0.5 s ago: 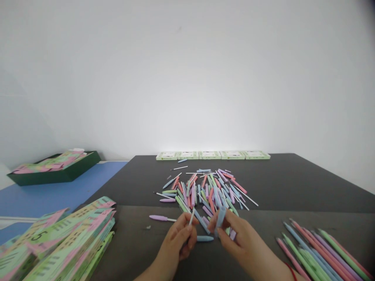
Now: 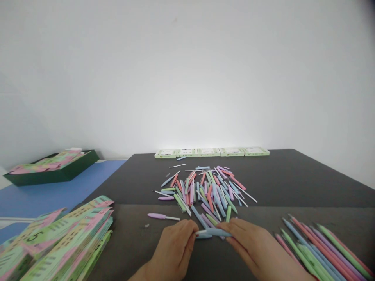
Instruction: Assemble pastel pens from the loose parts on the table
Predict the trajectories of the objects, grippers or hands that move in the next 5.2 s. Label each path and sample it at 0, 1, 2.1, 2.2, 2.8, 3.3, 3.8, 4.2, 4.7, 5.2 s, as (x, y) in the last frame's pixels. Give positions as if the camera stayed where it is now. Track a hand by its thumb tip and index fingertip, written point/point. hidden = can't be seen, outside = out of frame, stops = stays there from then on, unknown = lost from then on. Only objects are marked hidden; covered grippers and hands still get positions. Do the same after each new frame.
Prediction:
light blue pen barrel: (219, 233) (214, 253) (212, 247) (211, 247) (209, 244) (213, 235) (213, 238) (219, 235) (224, 250) (229, 267)
light blue pen tip section: hidden (203, 251) (201, 247) (200, 247) (202, 244) (197, 238) (196, 241) (193, 236) (191, 241) (182, 237)
white ink refill: (201, 233) hidden hidden hidden hidden hidden hidden hidden (200, 243) (200, 240)
left hand: (195, 234)/(198, 243) (201, 257)/(208, 249) (202, 252)/(205, 248) (202, 253)/(205, 247) (199, 249)/(200, 251) (198, 243)/(201, 235) (198, 252)/(202, 231) (192, 242)/(203, 226) (188, 247)/(203, 223) (185, 241)/(191, 219)
right hand: (230, 239)/(217, 233) (224, 259)/(222, 260) (218, 250)/(217, 250) (217, 250)/(218, 252) (213, 247)/(216, 250) (213, 239)/(212, 240) (213, 242)/(213, 243) (217, 241)/(213, 236) (208, 251)/(197, 248) (211, 259)/(202, 253)

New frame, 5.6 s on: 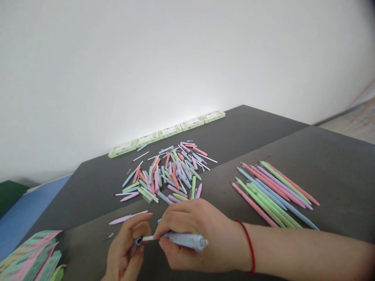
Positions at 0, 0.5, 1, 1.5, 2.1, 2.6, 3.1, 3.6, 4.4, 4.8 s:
light blue pen barrel: (187, 240) (188, 262) (193, 195) (188, 202) (198, 178) (190, 193) (194, 202) (198, 192) (190, 204) (188, 209)
light blue pen tip section: (138, 242) (139, 243) (149, 225) hidden hidden hidden hidden hidden hidden hidden
white ink refill: (149, 238) (148, 243) (165, 213) (174, 208) (175, 200) (165, 215) (170, 218) (161, 219) (164, 234) (164, 234)
white ink refill with dark tip: (123, 194) (123, 194) (123, 194) (123, 194) (123, 194) (123, 194) (123, 194) (123, 194) (119, 198) (117, 200)
left hand: (143, 238)/(147, 219) (146, 241)/(148, 219) (145, 231)/(157, 215) (140, 242)/(153, 223) (160, 223)/(162, 226) (166, 221)/(173, 229) (120, 207)/(126, 208) (149, 229)/(152, 235) (122, 204)/(126, 203) (112, 201)/(115, 205)
right hand: (163, 242)/(157, 245) (159, 263)/(154, 253) (177, 202)/(172, 211) (178, 206)/(178, 213) (183, 186)/(184, 193) (177, 195)/(175, 204) (179, 206)/(178, 209) (185, 188)/(183, 198) (183, 199)/(181, 209) (181, 203)/(182, 215)

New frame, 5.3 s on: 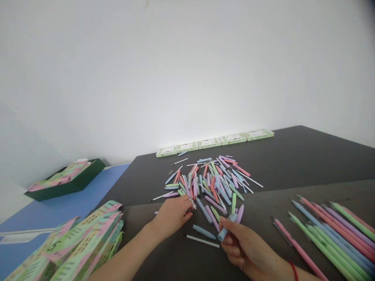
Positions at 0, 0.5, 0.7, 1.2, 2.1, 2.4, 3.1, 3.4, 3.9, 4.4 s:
light blue pen barrel: (227, 229) (229, 229) (229, 229) (227, 232) (227, 226) (227, 224) (247, 205) (244, 210) (247, 207) (244, 211)
left hand: (190, 213)/(192, 213) (181, 215)/(183, 215) (180, 211)/(185, 209) (187, 204)/(192, 198) (186, 199)/(193, 197) (191, 197)/(194, 197) (208, 206)/(210, 212) (216, 210)/(216, 209) (214, 210)/(215, 211) (216, 217)/(216, 203)

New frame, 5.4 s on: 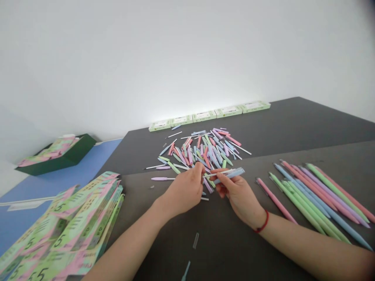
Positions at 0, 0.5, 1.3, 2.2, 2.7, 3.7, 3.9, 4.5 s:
light blue pen barrel: (231, 176) (229, 178) (224, 182) (225, 177) (220, 179) (212, 187) (217, 189) (214, 185)
white ink refill: (217, 174) (217, 175) (210, 179) (210, 176) (208, 173) (211, 181) (213, 181) (208, 176)
small clear plastic tube: (196, 240) (196, 240) (196, 240) hidden hidden hidden (221, 183) (216, 178)
left hand: (199, 182)/(206, 177) (198, 187)/(209, 171) (201, 184)/(212, 174) (206, 178)/(206, 185) (211, 177)/(217, 176) (217, 183)/(219, 186) (218, 186)/(217, 192) (218, 186)/(214, 190)
right hand: (217, 173)/(212, 173) (215, 174)/(208, 175) (215, 176)/(210, 175) (221, 168)/(217, 178) (216, 171)/(215, 185) (204, 239)/(199, 239) (224, 187)/(223, 188) (216, 176)/(217, 179)

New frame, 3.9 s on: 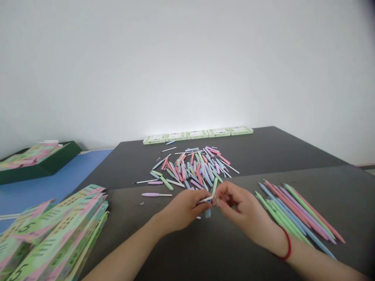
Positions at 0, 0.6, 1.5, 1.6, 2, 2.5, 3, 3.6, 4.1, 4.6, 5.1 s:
light blue pen barrel: (210, 208) (207, 203) (205, 203) (204, 202) (205, 202) (207, 201) (208, 203) (206, 202) (205, 201) (210, 197) (205, 204)
white ink refill: (206, 199) (202, 194) (201, 193) (199, 192) (201, 191) (201, 193) (202, 195) (202, 196) (200, 194) (194, 195) hidden
small blue pen plunger: hidden hidden hidden hidden outside (194, 249) (211, 195) hidden hidden hidden hidden
left hand: (212, 204)/(210, 211) (211, 204)/(207, 209) (211, 205)/(206, 208) (210, 203)/(207, 206) (211, 201)/(208, 201) (211, 203)/(209, 203) (211, 207)/(205, 210) (207, 206)/(206, 208) (210, 207)/(208, 203) (185, 198)/(185, 200) (193, 207)/(198, 200)
right hand: (217, 205)/(216, 206) (210, 194)/(211, 198) (209, 201)/(211, 200) (212, 203)/(211, 200) outside unknown

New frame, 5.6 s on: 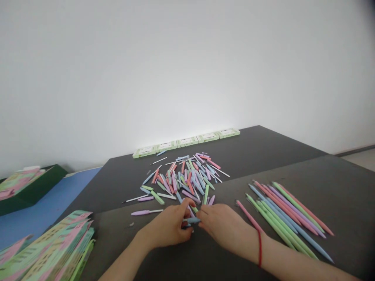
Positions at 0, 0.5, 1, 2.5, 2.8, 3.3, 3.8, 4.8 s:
light blue pen barrel: (196, 220) (196, 223) (193, 224) (201, 209) (203, 210) (216, 224) (202, 209) (201, 203)
light blue pen tip section: (187, 221) (190, 223) (187, 226) (185, 199) (186, 200) (187, 202) (184, 200) (179, 198)
left hand: (187, 231)/(197, 212) (192, 234)/(201, 207) (194, 213)/(200, 207) (194, 200)/(197, 201) (197, 205)/(200, 203) (199, 207)/(200, 208) (197, 205)/(199, 203) (191, 200)/(194, 197)
right hand: (201, 223)/(200, 223) (201, 226)/(200, 225) (200, 227)/(192, 221) (207, 215)/(196, 188) (205, 216)/(194, 191) (201, 218)/(190, 209) (199, 212)/(193, 200) (202, 203)/(206, 208)

